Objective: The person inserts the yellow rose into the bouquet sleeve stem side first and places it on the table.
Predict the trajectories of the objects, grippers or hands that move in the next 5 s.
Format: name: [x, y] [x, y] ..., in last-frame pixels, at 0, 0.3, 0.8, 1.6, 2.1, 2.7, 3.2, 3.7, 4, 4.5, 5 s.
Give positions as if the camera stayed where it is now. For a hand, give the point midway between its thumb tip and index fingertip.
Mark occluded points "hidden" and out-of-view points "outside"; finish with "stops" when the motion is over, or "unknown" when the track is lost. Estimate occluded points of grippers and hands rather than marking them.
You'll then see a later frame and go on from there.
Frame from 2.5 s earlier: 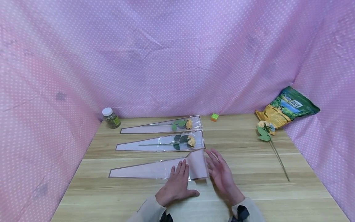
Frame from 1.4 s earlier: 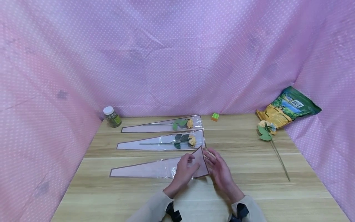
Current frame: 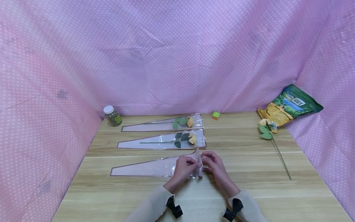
right hand: [202, 157] [200, 156] [205, 157] [210, 159] [208, 159] [222, 153] [257, 145] [279, 143] [281, 146] [278, 148] [279, 149]

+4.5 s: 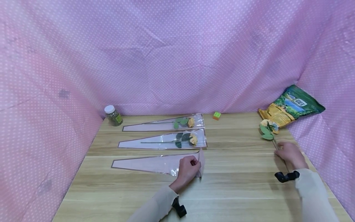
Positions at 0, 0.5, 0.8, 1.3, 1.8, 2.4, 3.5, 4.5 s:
yellow rose: [275, 141] [275, 141] [275, 141] [274, 138] [275, 134] [282, 135] [283, 145] [276, 147]
right hand: [279, 149] [281, 149] [281, 149] [277, 145] [272, 142] [275, 141] [272, 144] [262, 147]

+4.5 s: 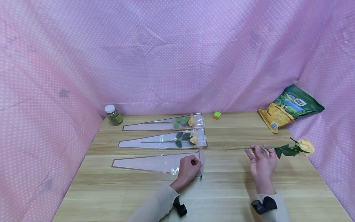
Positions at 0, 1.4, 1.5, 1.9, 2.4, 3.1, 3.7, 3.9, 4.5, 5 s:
yellow rose: [276, 147] [252, 153] [250, 153] [247, 152] [244, 154] [239, 155] [232, 157] [229, 156] stops
right hand: [261, 147] [236, 153] [234, 153] [231, 154] [230, 155] [226, 155] [220, 157] [218, 157] [225, 156] [229, 155]

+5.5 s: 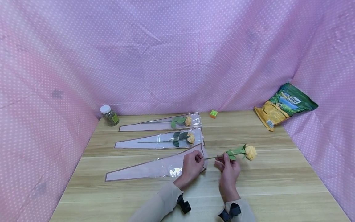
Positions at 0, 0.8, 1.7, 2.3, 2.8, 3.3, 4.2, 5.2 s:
pink clear bouquet sleeve: [158, 168] [158, 168] [158, 167] [158, 166] [158, 165] [160, 164] [161, 162] [163, 161]
yellow rose: [224, 156] [213, 158] [210, 156] [211, 155] [211, 155] [209, 155] [203, 154] [198, 154]
left hand: [202, 161] [204, 160] [203, 158] [203, 158] [203, 158] [205, 158] [207, 158] [209, 159]
right hand: [226, 154] [215, 156] [220, 155] [223, 154] [221, 154] [219, 153] [212, 153] [208, 156]

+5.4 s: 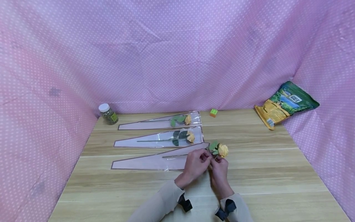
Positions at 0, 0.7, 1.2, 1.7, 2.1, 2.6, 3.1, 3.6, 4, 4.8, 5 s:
yellow rose: [198, 154] [200, 152] [201, 152] [201, 151] [201, 152] [200, 153] [195, 154] [191, 154] [187, 155] [179, 157] [177, 157]
left hand: [210, 158] [202, 158] [201, 156] [201, 156] [201, 155] stops
right hand: [208, 155] [210, 151] [219, 151] [226, 149] [229, 148] [230, 147] [226, 148] [220, 148] [216, 150] [213, 151] [212, 151]

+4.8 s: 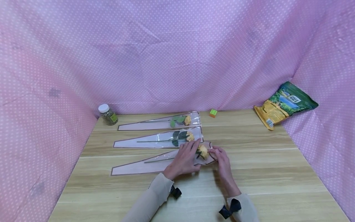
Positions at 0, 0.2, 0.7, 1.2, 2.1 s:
yellow rose: [179, 157] [177, 157] [173, 158] [171, 159] hidden
right hand: [213, 152] [211, 152] [205, 154] [207, 155] unknown

